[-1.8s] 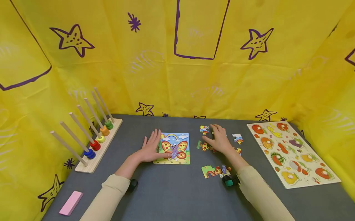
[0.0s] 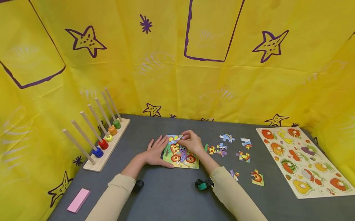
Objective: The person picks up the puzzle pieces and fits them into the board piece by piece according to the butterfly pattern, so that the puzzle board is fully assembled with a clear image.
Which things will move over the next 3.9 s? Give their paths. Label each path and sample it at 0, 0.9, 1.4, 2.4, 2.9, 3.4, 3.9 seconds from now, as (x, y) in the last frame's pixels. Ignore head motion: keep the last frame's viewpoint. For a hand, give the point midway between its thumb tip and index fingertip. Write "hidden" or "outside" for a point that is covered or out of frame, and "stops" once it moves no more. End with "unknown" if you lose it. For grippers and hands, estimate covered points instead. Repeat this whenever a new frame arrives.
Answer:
right hand: (178, 138) (174, 141) (173, 141) (174, 142) (182, 140) (215, 136) (226, 137)

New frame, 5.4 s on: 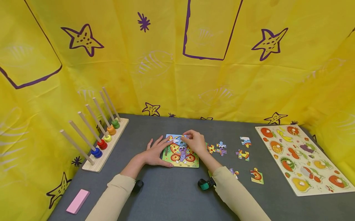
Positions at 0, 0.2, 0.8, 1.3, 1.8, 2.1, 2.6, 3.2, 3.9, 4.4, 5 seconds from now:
jigsaw corner piece with cloud: (245, 141) (245, 141) (245, 141) (245, 141) (245, 141) (245, 141) (245, 141) (246, 140) (237, 137) (199, 139) (193, 140)
right hand: (180, 137) (180, 138) (180, 139) (180, 140) (182, 142) (183, 142) (186, 140) (242, 136) (239, 135) (201, 137) (192, 138)

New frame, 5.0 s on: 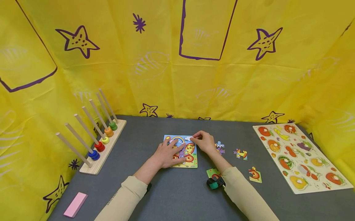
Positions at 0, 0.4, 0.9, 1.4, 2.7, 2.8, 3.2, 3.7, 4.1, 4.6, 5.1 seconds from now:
jigsaw piece with leaf and wing: (209, 148) (209, 148) (209, 148) (209, 148) (209, 148) (209, 148) (208, 148) (204, 146) (181, 149) (171, 149) (170, 149)
left hand: (184, 153) (183, 153) (184, 153) (184, 153) (183, 149) (183, 149) (181, 144) (166, 149) (163, 156) stops
right hand: (190, 139) (191, 139) (191, 140) (190, 139) (207, 141) (209, 143) (209, 150) (205, 146) (182, 147) (172, 148) (172, 148)

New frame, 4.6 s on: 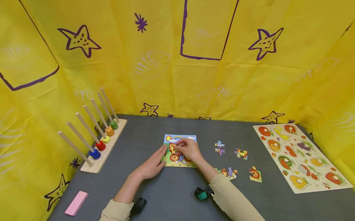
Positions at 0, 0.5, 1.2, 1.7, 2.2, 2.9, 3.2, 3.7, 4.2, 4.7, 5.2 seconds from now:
jigsaw piece with butterfly face: (220, 147) (220, 147) (220, 147) (220, 147) (220, 147) (220, 147) (220, 146) (221, 147) (209, 145) (182, 148) (181, 149)
right hand: (173, 148) (172, 148) (171, 146) (170, 150) (171, 150) (190, 147) (215, 145) (220, 149) (210, 143) (184, 146) (180, 147)

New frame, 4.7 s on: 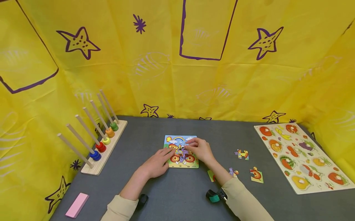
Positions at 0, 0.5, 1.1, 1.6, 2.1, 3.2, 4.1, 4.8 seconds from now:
jigsaw piece with spotted yellow wing: (242, 154) (242, 154) (242, 154) (242, 154) (242, 154) hidden (241, 153) (195, 150)
right hand: (184, 147) (180, 147) (181, 148) (181, 148) (179, 148) (228, 148) (244, 155) (199, 148)

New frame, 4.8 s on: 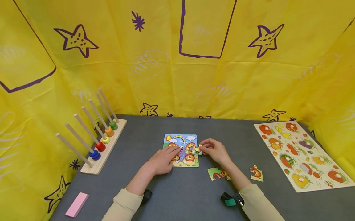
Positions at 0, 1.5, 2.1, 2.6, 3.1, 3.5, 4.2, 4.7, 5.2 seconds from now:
green jigsaw corner piece with wing: (215, 174) (215, 174) (215, 174) (215, 174) (216, 174) (213, 172) (205, 168) (178, 157) (171, 157)
left hand: (175, 156) (177, 156) (176, 156) (175, 156) (165, 164) (163, 168) stops
right hand: (199, 147) (190, 148) (190, 150) (209, 159) (217, 175) (215, 173) (207, 167) (180, 151) (167, 152)

